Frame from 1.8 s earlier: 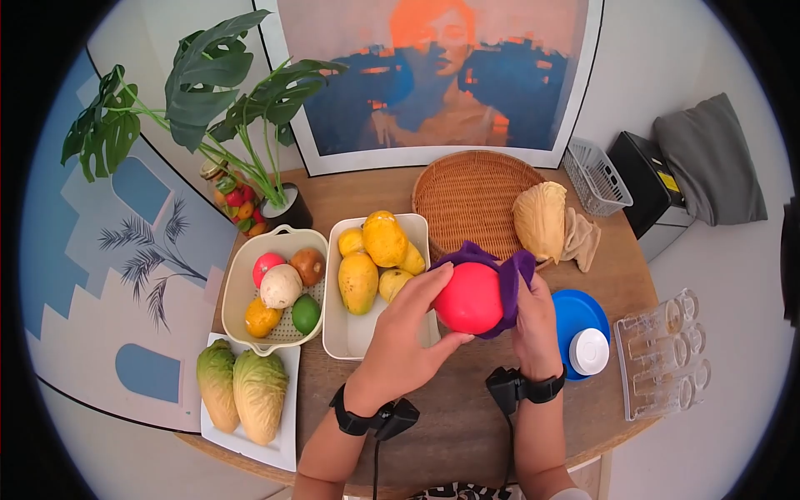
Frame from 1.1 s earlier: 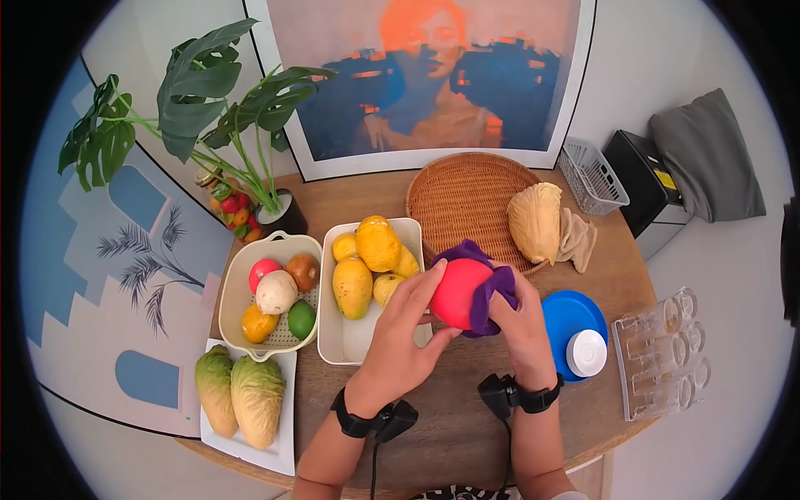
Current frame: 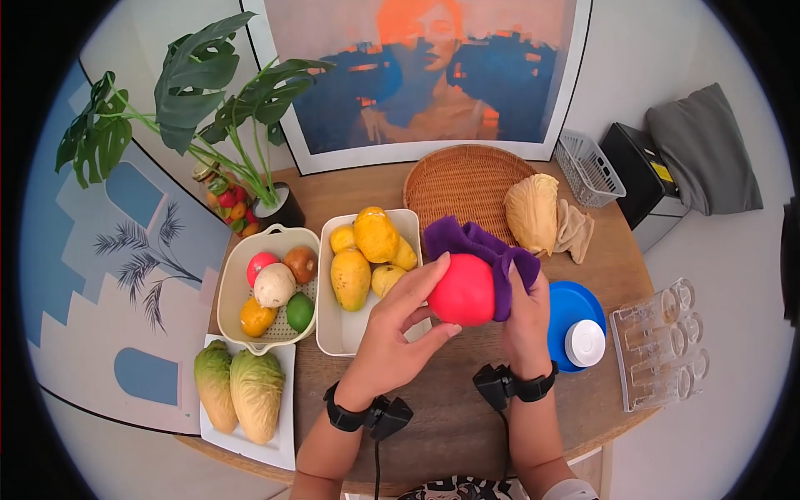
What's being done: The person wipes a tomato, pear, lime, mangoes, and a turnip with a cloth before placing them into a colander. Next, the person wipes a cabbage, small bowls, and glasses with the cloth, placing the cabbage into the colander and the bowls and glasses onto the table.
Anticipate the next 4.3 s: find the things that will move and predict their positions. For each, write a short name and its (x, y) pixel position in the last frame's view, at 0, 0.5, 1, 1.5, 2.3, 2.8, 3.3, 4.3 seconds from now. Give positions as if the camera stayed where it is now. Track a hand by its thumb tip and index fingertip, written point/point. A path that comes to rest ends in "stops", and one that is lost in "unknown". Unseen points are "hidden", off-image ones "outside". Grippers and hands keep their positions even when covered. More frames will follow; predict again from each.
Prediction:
purple cloth: (492, 254) (490, 262) (483, 276) (490, 273) (494, 270) (482, 281) (483, 279) (491, 266)
left hand: (455, 329)/(447, 256) (457, 326)/(441, 252) (455, 322)/(434, 252) (460, 332)/(449, 258) (459, 335)/(451, 260) (452, 320)/(434, 251) (451, 333)/(460, 271) (446, 318)/(429, 263)
right hand: (506, 259)/(493, 253) (491, 265)/(479, 255) (469, 291)/(470, 264) (484, 275)/(476, 264) (499, 256)/(479, 259) (458, 309)/(467, 258) (472, 290)/(473, 271) (494, 265)/(481, 255)

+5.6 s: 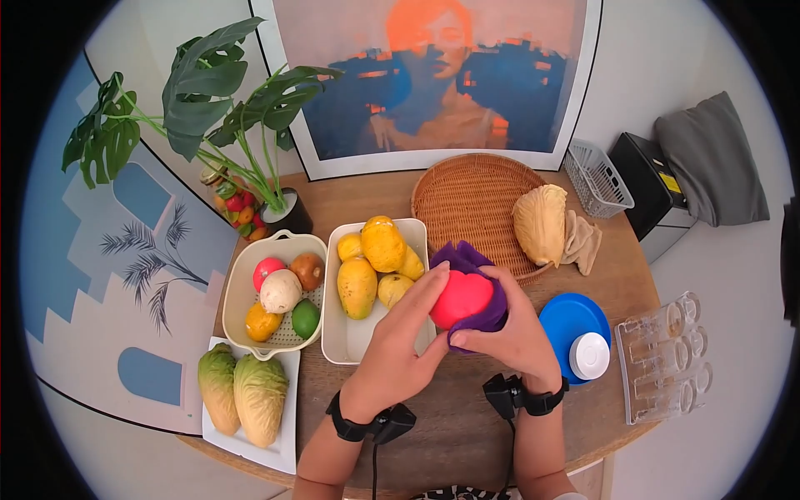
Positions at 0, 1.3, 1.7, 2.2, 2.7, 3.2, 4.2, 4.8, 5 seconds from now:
large red tomato: (461, 300) (461, 305) (474, 328) (463, 301) (465, 317) (472, 323) (480, 327) (461, 306) (466, 319)
left hand: (449, 335)/(448, 270) (461, 342)/(452, 267) (471, 365)/(473, 288) (466, 341)/(446, 272) (464, 350)/(465, 284) (478, 360)/(453, 277) (462, 346)/(478, 289) (453, 341)/(453, 271) (466, 349)/(457, 277)
right hand: (451, 338)/(474, 274) (457, 330)/(470, 283) (493, 291)/(494, 301) (468, 317)/(475, 281) (478, 293)/(482, 299) (499, 280)/(491, 286) (488, 285)/(493, 296) (456, 331)/(473, 284) (494, 287)/(489, 295)

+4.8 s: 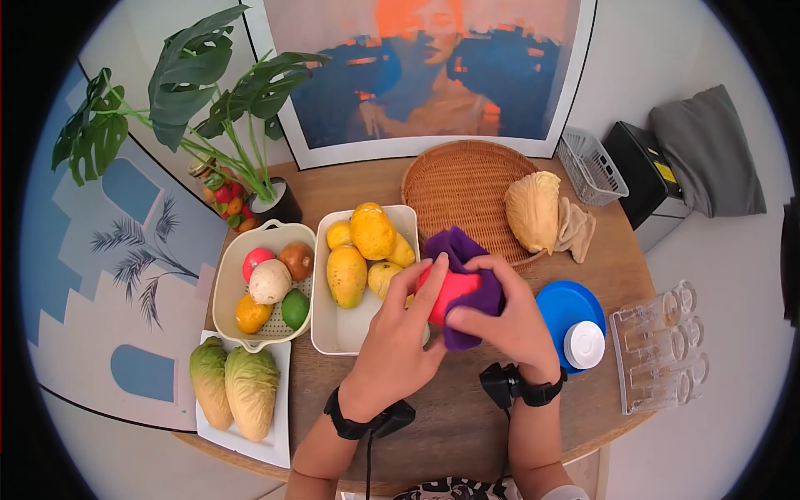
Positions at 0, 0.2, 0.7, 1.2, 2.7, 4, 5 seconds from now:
large red tomato: (451, 294) (457, 307) (455, 291) (453, 307) (450, 306) (458, 319) (433, 288)
purple cloth: (476, 278) (482, 272) (482, 267) (483, 258) (469, 271) (462, 261) (465, 278)
left hand: (444, 329)/(443, 257) (457, 338)/(447, 263) (453, 329)/(436, 255) (465, 357)/(443, 258) (439, 337)/(443, 264) (457, 352)/(458, 276) (438, 322)/(424, 263)
right hand: (447, 319)/(464, 270) (486, 273)/(480, 282) (465, 306)/(475, 271) (477, 285)/(479, 268) (474, 294)/(462, 261) (462, 282)/(467, 271) (445, 311)/(459, 254)

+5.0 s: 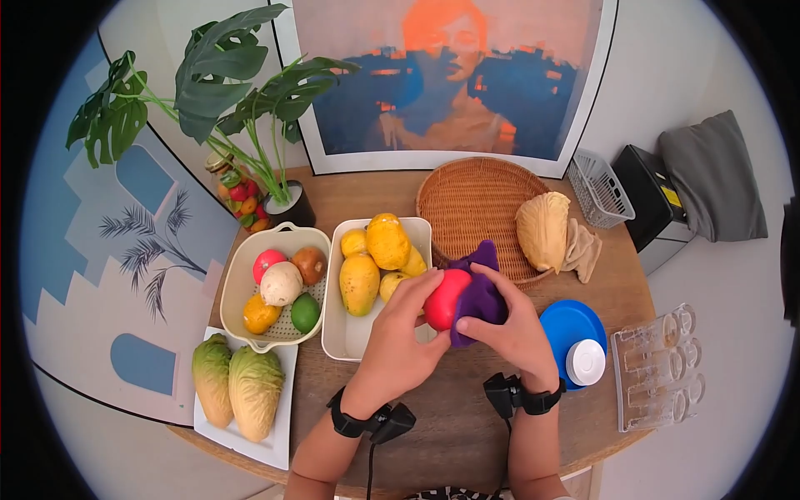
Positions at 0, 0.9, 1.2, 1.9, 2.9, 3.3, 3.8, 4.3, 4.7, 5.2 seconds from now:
large red tomato: (449, 300) (466, 305) (463, 308) (461, 315) (444, 309) (285, 271) (309, 282) stops
purple cloth: (479, 292) (503, 290) (493, 295) (492, 294) (493, 297) (496, 296) (498, 299) (491, 300) (484, 301) (501, 298)
speckled yellow mango: (359, 282) (359, 282) (359, 282) (359, 282) (359, 282) (359, 282) (359, 282) (365, 271) (437, 298) (466, 325)
left hand: (451, 333)/(441, 276) (463, 347)/(452, 272) (468, 349)/(463, 271) (437, 300)/(458, 303) (428, 306)/(439, 291) (302, 287)/(264, 251) (357, 293)/(341, 253) (372, 289)/(351, 244) (427, 313)/(411, 249) (467, 350)/(453, 268)
right hand: (458, 323)/(474, 268) (495, 295)/(487, 272) (479, 304)/(479, 275) (460, 344)/(478, 267) (475, 320)/(479, 279) (522, 281)/(519, 266) (518, 282)/(515, 268) (503, 290)/(502, 273) (457, 352)/(476, 269) (487, 308)/(490, 271)

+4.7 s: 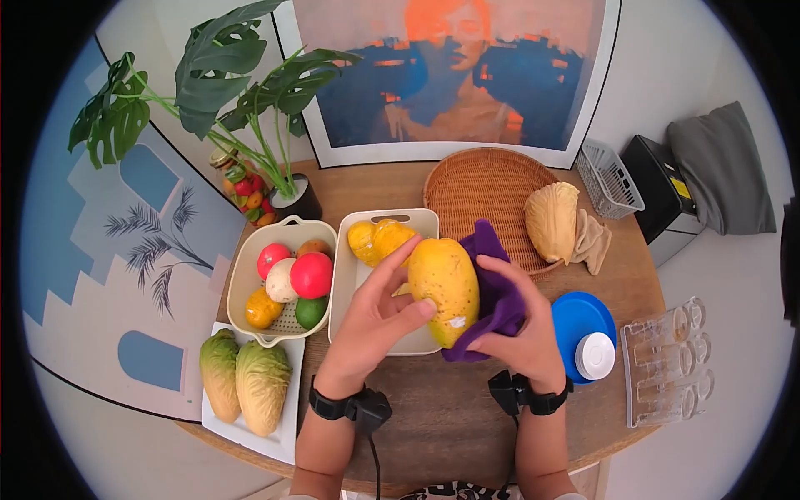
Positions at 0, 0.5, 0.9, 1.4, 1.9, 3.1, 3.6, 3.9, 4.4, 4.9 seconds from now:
purple cloth: (492, 292) (509, 289) (508, 292) (487, 307) (508, 291) (515, 300) (488, 304) (494, 305) (513, 300) (506, 306)
speckled yellow mango: (444, 290) (474, 317) (477, 339) (452, 289) (478, 330) (487, 324) (461, 278) (469, 280) (482, 305) (486, 292)
left hand: (434, 305)/(417, 239) (474, 342)/(460, 259) (470, 370)/(476, 280) (446, 317)/(420, 243) (473, 366)/(488, 294) (481, 357)/(475, 274) (446, 297)/(430, 249) (460, 308)/(436, 251) (478, 333)/(466, 265) (471, 326)/(456, 257)
right hand: (465, 345)/(484, 259) (495, 299)/(498, 262) (494, 294)/(493, 279) (457, 352)/(479, 250) (505, 286)/(497, 271) (516, 275)/(498, 269) (462, 337)/(488, 243) (472, 313)/(494, 251) (510, 283)/(509, 257) (484, 319)/(499, 254)

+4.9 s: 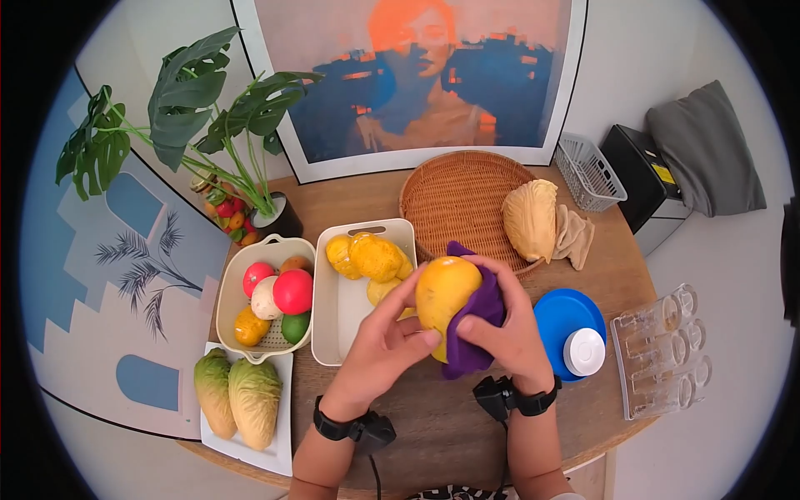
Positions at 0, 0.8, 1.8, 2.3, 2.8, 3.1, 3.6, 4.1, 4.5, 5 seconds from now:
purple cloth: (475, 312) (486, 297) (476, 309) (480, 303) (454, 312) (474, 312) (466, 306) (467, 312) (480, 314) (480, 304)
speckled yellow mango: (446, 301) (457, 330) (446, 317) (446, 319) (418, 284) (444, 316) (431, 297) (439, 300) (447, 335) (448, 328)
left hand: (440, 334)/(423, 267) (450, 357)/(444, 284) (440, 346)/(425, 271) (443, 348)/(433, 278) (409, 304)/(391, 262) (440, 348)/(429, 273) (420, 317)/(407, 265) (431, 333)/(415, 266) (439, 369)/(439, 288) (453, 367)/(444, 284)
right hand: (452, 327)/(467, 260) (485, 289)/(478, 276) (459, 317)/(468, 266) (471, 295)/(469, 267) (428, 353)/(446, 256) (454, 317)/(463, 263) (444, 326)/(461, 256) (437, 350)/(457, 256) (472, 303)/(457, 283) (479, 285)/(475, 283)

